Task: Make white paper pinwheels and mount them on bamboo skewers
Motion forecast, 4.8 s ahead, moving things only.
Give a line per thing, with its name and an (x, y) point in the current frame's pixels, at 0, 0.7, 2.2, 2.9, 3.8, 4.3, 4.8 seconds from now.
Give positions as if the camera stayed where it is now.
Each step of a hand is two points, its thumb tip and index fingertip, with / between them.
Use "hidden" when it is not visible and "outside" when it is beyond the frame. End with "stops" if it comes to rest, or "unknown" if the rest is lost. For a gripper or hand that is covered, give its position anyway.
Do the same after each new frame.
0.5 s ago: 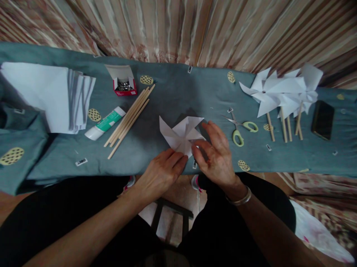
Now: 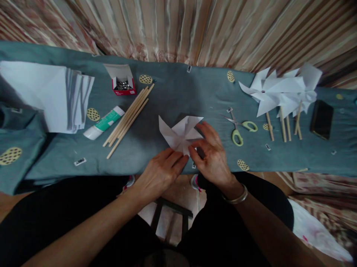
white paper pinwheel: (183, 138) (183, 137) (180, 139) (179, 138) (179, 138) (179, 138) (174, 141)
left hand: (183, 165)/(187, 159) (183, 163)/(186, 159) (160, 149)/(163, 150) (165, 144)/(151, 120) (165, 139)/(150, 119) (164, 138)/(160, 128) (165, 137)/(173, 139)
right hand: (192, 147)/(189, 149) (191, 146)/(187, 148) (192, 153)/(180, 143) (193, 152)/(181, 142) (188, 151)/(179, 144) (190, 145)/(181, 142) (187, 155)/(177, 143)

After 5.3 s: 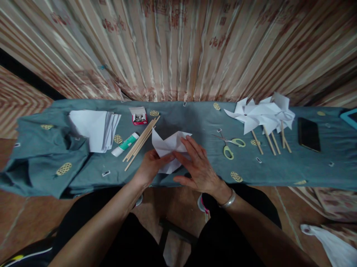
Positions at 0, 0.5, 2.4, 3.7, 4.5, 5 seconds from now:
white paper pinwheel: (172, 151) (169, 149) (74, 119) (78, 121) (146, 130) (162, 135)
left hand: (177, 155)/(174, 151) (174, 153)/(170, 148) (88, 123)/(80, 118) (87, 124)/(77, 121) (147, 133)/(143, 129) (166, 136)/(161, 133)
right hand: (172, 181)/(173, 154) (177, 171)/(170, 152) (146, 126)/(143, 127) (134, 122)/(134, 117) (195, 145)/(194, 148) (200, 147)/(195, 145)

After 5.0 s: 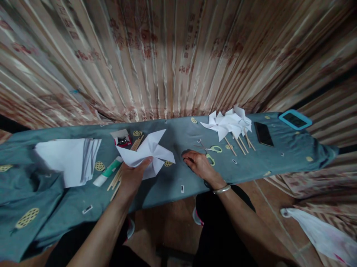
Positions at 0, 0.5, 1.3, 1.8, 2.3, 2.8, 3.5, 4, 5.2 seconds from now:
white paper pinwheel: (149, 155) (150, 154) (162, 161) (164, 166) (163, 167) (163, 167) (163, 167) (162, 167) (169, 168)
left hand: (153, 156)/(147, 153) (154, 156)/(148, 151) (165, 166)/(163, 163) (167, 170)/(164, 166) (168, 171)/(164, 168) (167, 171)/(165, 166) (167, 172)/(166, 167) (167, 172)/(166, 168) (170, 170)/(168, 163)
right hand: (186, 159)/(181, 158) (188, 155)/(186, 152) (169, 169)/(165, 164) (170, 170)/(168, 163) (171, 170)/(168, 164) (171, 170)/(168, 164) (171, 171)/(168, 165) (170, 172)/(168, 166) (175, 167)/(173, 166)

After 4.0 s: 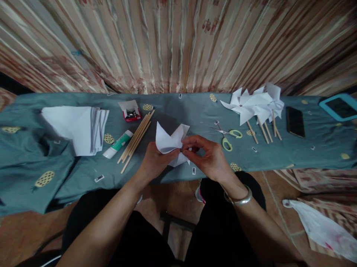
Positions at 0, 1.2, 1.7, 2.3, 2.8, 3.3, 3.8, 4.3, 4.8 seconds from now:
white paper pinwheel: (175, 145) (182, 148) stops
right hand: (183, 152)/(181, 145) (191, 147)/(187, 146) (186, 152)/(187, 150) (185, 151)/(185, 149) stops

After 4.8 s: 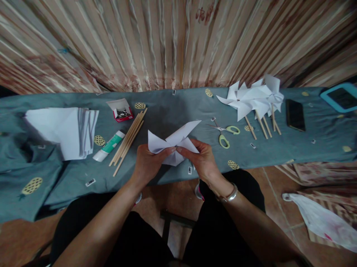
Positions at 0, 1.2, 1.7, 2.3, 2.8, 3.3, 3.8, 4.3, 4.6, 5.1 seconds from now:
white paper pinwheel: (175, 145) (175, 145) (174, 145) (174, 148) (173, 154) (170, 163) (187, 154) (199, 156) (204, 160) (193, 188)
metal thumbtack: (176, 148) (175, 147) (176, 147) (176, 150) (175, 156) (173, 164) (189, 156) (201, 159) (207, 163) hidden
bamboo skewer: (128, 148) (128, 148) (128, 148) (128, 148) (128, 148) (128, 148) (128, 148) (129, 148) (138, 156) (167, 169)
left hand: (173, 148)/(171, 148) (173, 148)/(170, 150) (176, 148)/(173, 144) (176, 152)/(174, 147) (177, 159)/(176, 152) (175, 167)/(171, 158) (122, 159)/(128, 155) (138, 133)/(139, 132) (148, 140)/(150, 140) (183, 158)/(180, 153)
right hand: (177, 149)/(177, 146) (175, 148)/(177, 147) (175, 149)/(177, 147) (179, 153)/(177, 150) (176, 158)/(176, 154) (172, 165)/(175, 164) (191, 159)/(192, 156) (204, 161)/(203, 162) (210, 165)/(209, 166) (205, 194)/(195, 190)

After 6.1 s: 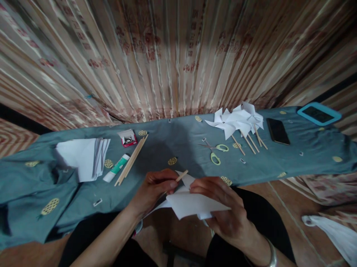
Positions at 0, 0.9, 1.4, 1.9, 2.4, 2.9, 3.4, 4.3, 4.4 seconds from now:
white paper pinwheel: (187, 200) (189, 205) (190, 206) (191, 208) (192, 207) (191, 206) (192, 209) stops
left hand: (181, 184)/(180, 185) (182, 189)/(183, 189) (182, 191)/(184, 188) (182, 192)/(183, 190) (183, 192)/(184, 190) (183, 190)/(185, 191) (183, 192)/(184, 190) stops
right hand: (205, 201)/(190, 195) (203, 207)/(191, 193) (204, 212)/(192, 194) (204, 210)/(190, 194) (206, 208)/(192, 193) (206, 209)/(192, 194) (207, 210)/(191, 196) (208, 204)/(193, 195) (208, 204)/(193, 195)

